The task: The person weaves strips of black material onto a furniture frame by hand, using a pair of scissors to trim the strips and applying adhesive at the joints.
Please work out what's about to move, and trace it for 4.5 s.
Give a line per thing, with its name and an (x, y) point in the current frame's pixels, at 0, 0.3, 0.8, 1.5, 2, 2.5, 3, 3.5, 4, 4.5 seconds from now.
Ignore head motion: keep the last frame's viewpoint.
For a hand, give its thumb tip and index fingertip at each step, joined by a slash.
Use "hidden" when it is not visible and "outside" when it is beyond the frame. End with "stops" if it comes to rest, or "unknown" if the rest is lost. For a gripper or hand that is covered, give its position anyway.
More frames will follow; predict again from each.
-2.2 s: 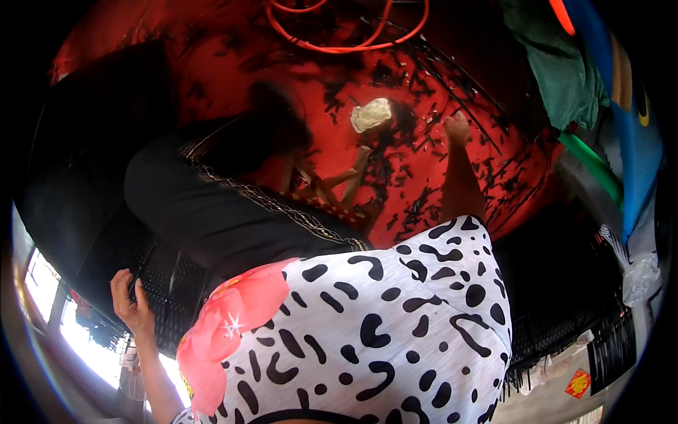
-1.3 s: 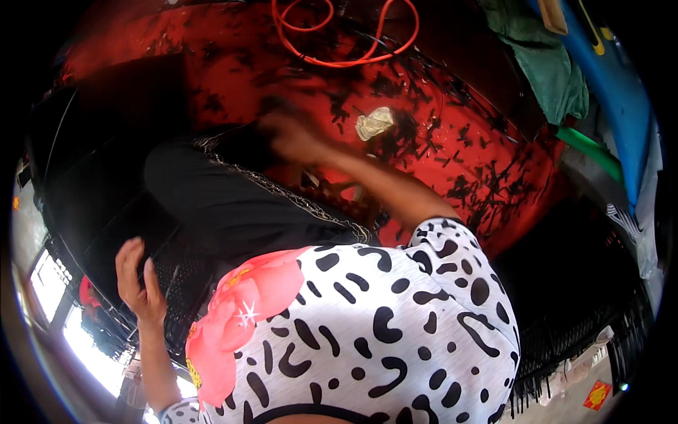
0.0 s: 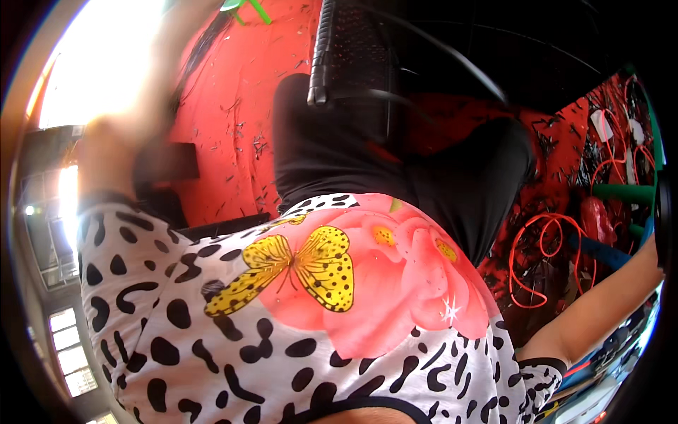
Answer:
long black plastic rattan strip: hidden (550, 36) (375, 80) (362, 122) (314, 116) (284, 113) (279, 105) (282, 119) (282, 120) (270, 127)
black woven furniture frame: (366, 53) (366, 53) (366, 53) (366, 53) (366, 53) (392, 77) (374, 90) (371, 94) stops
left hand: outside (96, 112)/(91, 116) (213, 86)/(220, 75) (350, 199)/(347, 177) (350, 133)/(356, 129) (334, 109)/(336, 94) (315, 123)/(317, 109) (317, 123)/(315, 112) (322, 127)/(321, 117) (312, 130)/(310, 122)

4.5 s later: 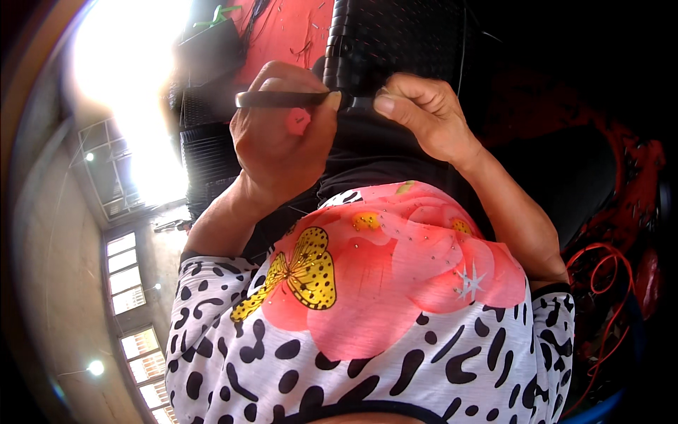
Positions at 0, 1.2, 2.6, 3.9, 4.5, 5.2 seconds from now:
long black plastic rattan strip: (278, 100) (277, 147) (279, 226) (269, 173) (270, 189) (288, 164)
black woven furniture frame: (400, 45) (404, 53) (415, 59) (415, 65) (416, 67) (446, 56)
left hand: (329, 96)/(320, 90) (340, 114)/(324, 114) (354, 158)/(340, 164) (334, 153)/(322, 155) (333, 159)/(316, 166) (345, 141)/(333, 145)
right hand: (375, 100)/(394, 115) (375, 121)/(402, 138) (389, 138)/(408, 147) (379, 161)/(411, 166) (379, 154)/(408, 162) (400, 144)/(424, 153)

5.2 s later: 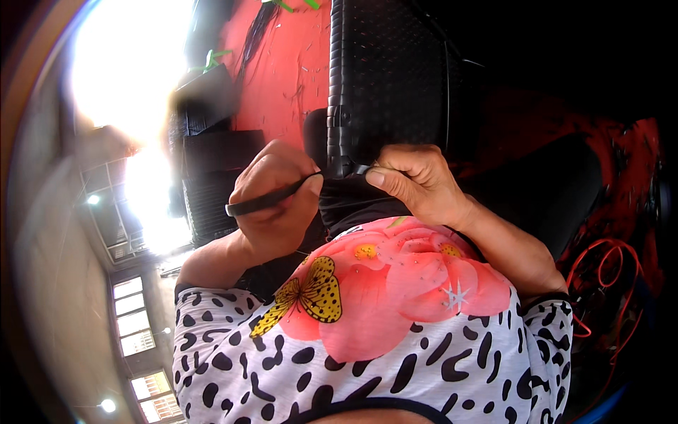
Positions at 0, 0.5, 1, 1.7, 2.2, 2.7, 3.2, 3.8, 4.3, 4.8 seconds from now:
long black plastic rattan strip: (265, 200) (270, 187) (286, 173) (286, 158) (295, 154) (294, 163) (292, 135) (259, 136) (260, 100) (261, 112)
black woven furniture frame: (392, 83) (393, 85) (399, 88) (399, 92) (407, 96) (404, 92) (405, 93) (371, 70) (371, 63) (376, 60)
left hand: (315, 176)/(302, 180) (324, 165)/(309, 172) (336, 159)/(320, 169) (341, 157)/(324, 161) (345, 165)/(330, 171) (345, 160)/(326, 163) (346, 155)/(333, 152) (309, 135)/(292, 137) (312, 114)/(292, 120) (310, 122)/(302, 125)
right hand: (367, 174)/(393, 180) (366, 176)/(393, 179) (373, 178)/(394, 181) (373, 177)/(395, 181) (382, 176)/(403, 181) (378, 174)/(399, 179) (380, 164)/(409, 174) (336, 132)/(374, 143) (338, 125)/(370, 135) (345, 123)/(375, 137)

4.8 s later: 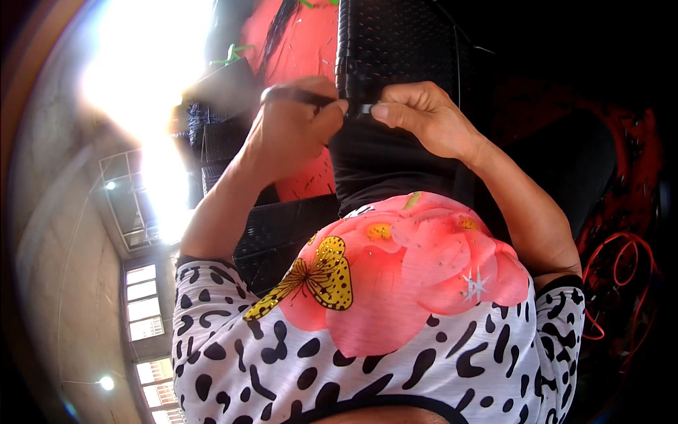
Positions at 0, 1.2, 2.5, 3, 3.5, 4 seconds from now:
long black plastic rattan strip: (291, 94) (288, 113) (295, 94) (323, 65) (297, 66) (281, 61)
black woven furniture frame: (400, 51) (397, 59) (364, 44) (406, 16) (411, 19) outside
orange air hose: (625, 270) (625, 270) (625, 270) (625, 270) (597, 150) (647, 275)
left hand: (338, 106)/(330, 109) (338, 112)/(329, 122) (345, 108)/(331, 105) (392, 87)/(384, 77) (375, 85)/(369, 72) (354, 76)/(347, 51)

